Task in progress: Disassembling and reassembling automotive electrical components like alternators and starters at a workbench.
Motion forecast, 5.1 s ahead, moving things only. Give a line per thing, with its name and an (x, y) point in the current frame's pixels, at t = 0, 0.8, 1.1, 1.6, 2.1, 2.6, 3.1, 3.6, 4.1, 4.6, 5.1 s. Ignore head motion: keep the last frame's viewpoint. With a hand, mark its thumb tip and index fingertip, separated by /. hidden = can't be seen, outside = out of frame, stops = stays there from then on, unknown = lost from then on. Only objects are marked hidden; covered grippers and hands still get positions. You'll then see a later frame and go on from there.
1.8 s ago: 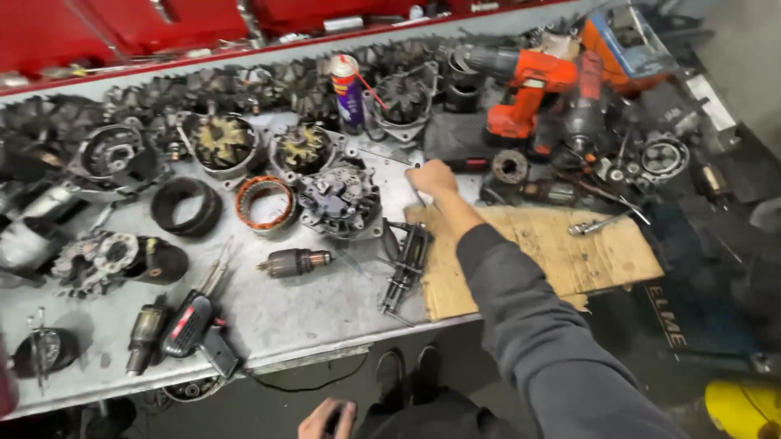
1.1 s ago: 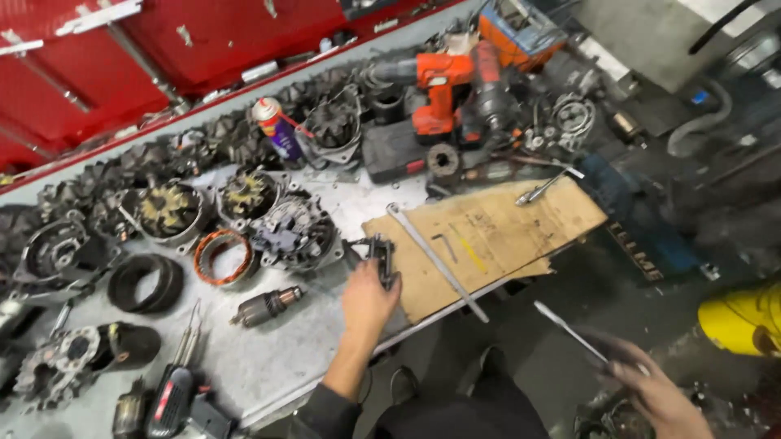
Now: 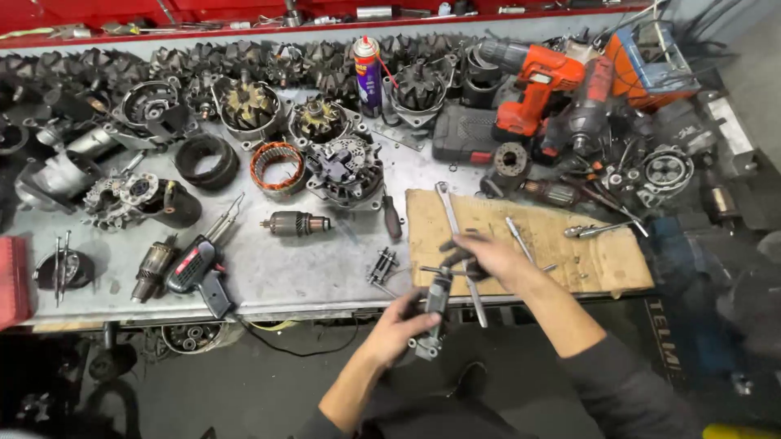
large black bearing puller with sliding handle: (433, 311) (384, 380) (354, 414) (324, 385) (254, 303) (239, 342) (236, 350) (226, 333) (226, 355) (219, 328) (235, 288)
left hand: (436, 317)/(435, 292) (344, 372)/(387, 374) (314, 430)/(356, 413) (266, 415)/(294, 384) (206, 292)/(215, 285) (174, 346)/(206, 321) (198, 339)/(228, 321) (185, 314)/(223, 313) (165, 344)/(207, 334) (189, 319)/(216, 310) (177, 286)/(202, 274)
right hand: (456, 239)/(445, 250) (397, 409)/(401, 363) outside (318, 397)/(334, 372) (211, 311)/(240, 302) (175, 284)/(213, 280) (172, 275)/(202, 284) (189, 273)/(202, 272) (190, 263)/(206, 276) (120, 282)/(151, 274) (134, 233)/(169, 220)

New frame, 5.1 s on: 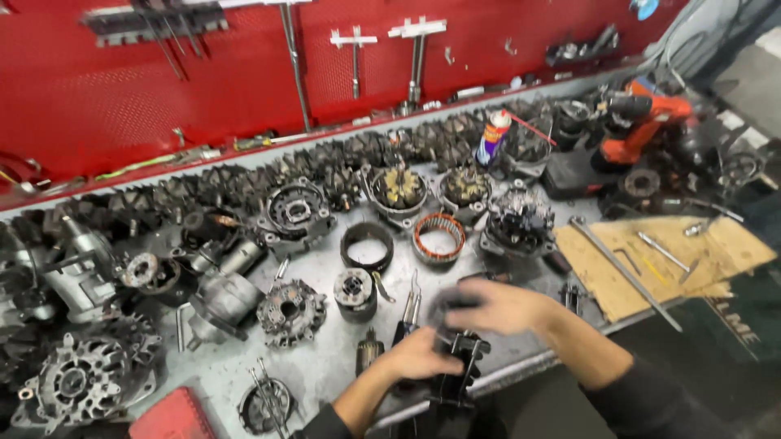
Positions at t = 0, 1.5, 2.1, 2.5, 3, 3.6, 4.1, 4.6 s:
right hand: (451, 318)/(442, 303) (469, 292)/(478, 303) (475, 289)/(484, 307) (474, 297)/(487, 303) (481, 298)/(482, 303) (485, 288)/(488, 302) (483, 296)/(500, 303) (482, 293)/(494, 312)

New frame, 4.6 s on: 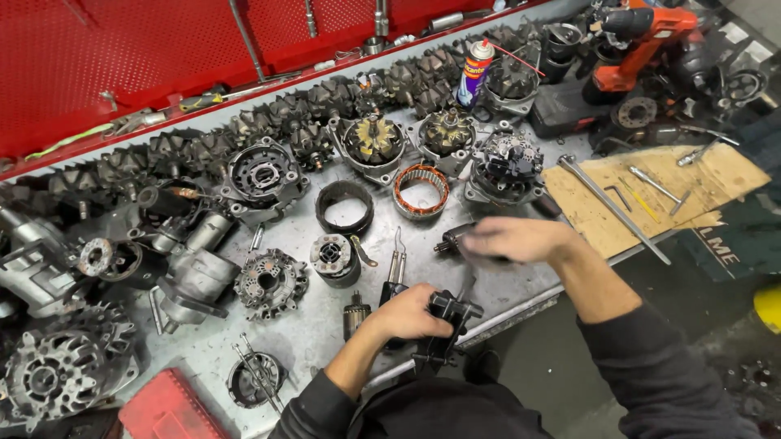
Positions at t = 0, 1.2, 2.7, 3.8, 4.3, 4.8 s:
large black bearing puller with sliding handle: (444, 327) (446, 327) (446, 323) (411, 257) (415, 257) (430, 255)
left hand: (448, 332)/(450, 319) (448, 328)/(450, 317) (445, 329)/(445, 316) (415, 252)/(413, 236) (423, 257)/(422, 240) (438, 255)/(436, 235)
right hand: (465, 250)/(479, 267) (458, 234)/(463, 251) (464, 246)/(471, 246) (442, 283)/(441, 271) (455, 273)/(453, 264) (436, 296)/(437, 265)

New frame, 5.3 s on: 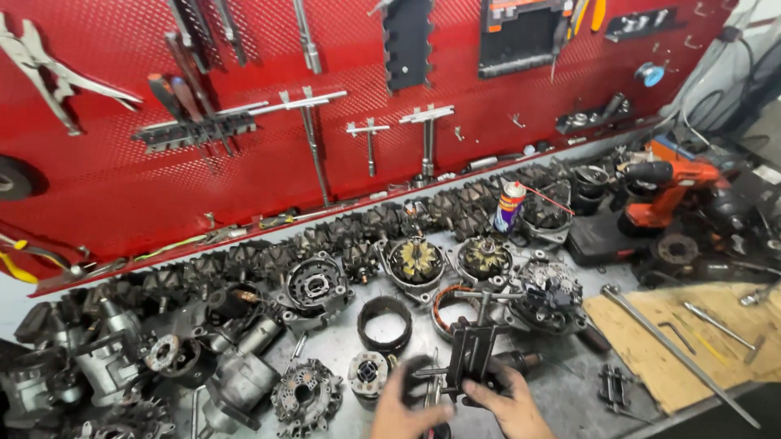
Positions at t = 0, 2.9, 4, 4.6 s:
chrome T-handle socket wrench: (720, 327) (720, 327) outside outside
left hand: (449, 411)/(426, 357) (648, 350)/(642, 341) outside outside
right hand: (470, 386)/(476, 363) outside outside outside

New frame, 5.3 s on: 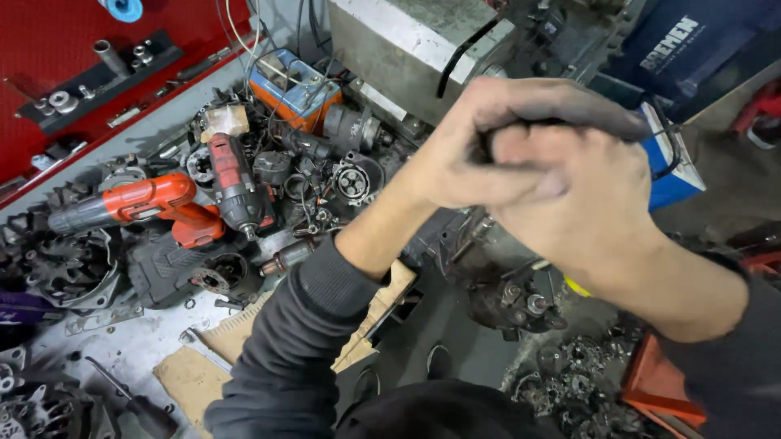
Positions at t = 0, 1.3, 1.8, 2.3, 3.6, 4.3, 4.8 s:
chrome T-handle socket wrench: hidden (564, 140) (544, 148) (554, 153) hidden hidden hidden
left hand: (538, 184)/(583, 112) (536, 108)/(561, 168) (536, 110)/(557, 160) (544, 103)/(558, 152) (594, 174)/(550, 125) (541, 93)/(543, 135) (489, 183)/(490, 144)
right hand: (495, 176)/(510, 168) (497, 163)/(523, 146) (492, 180)/(521, 159) (490, 188)/(516, 161) (499, 201)/(483, 180) (586, 278)/(561, 238) (567, 239)/(544, 228)

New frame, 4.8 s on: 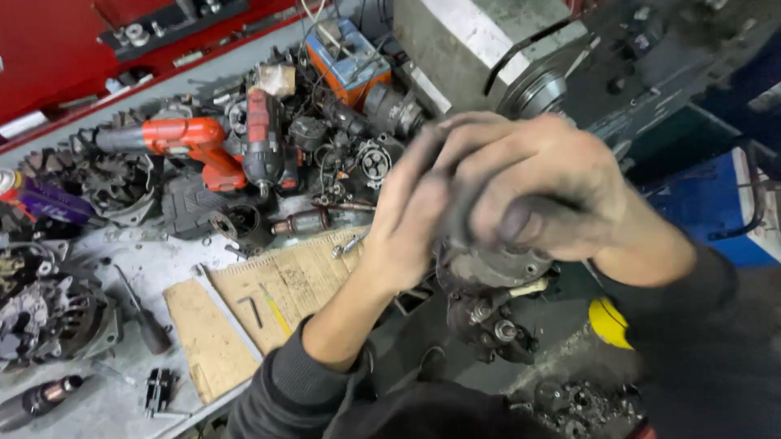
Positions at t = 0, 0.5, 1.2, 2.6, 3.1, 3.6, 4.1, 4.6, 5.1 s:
chrome T-handle socket wrench: hidden (531, 97) hidden (525, 206) (561, 175) (590, 149) (476, 155) (629, 138) hidden
left hand: (446, 177)/(465, 139) (458, 225)/(468, 200) (451, 196)/(504, 144) (517, 219)/(550, 150) (554, 265)/(570, 239) (622, 175)/(537, 170) (476, 225)/(486, 204) (554, 162)/(552, 151) (636, 115)/(656, 86)
right hand: (494, 251)/(485, 236) (507, 164)/(519, 94) (449, 205)/(464, 175) (589, 229)/(594, 194) (614, 230)/(607, 219) (581, 236)/(610, 207) (474, 164)/(499, 144) (604, 111)/(646, 139) (649, 143)/(650, 156)

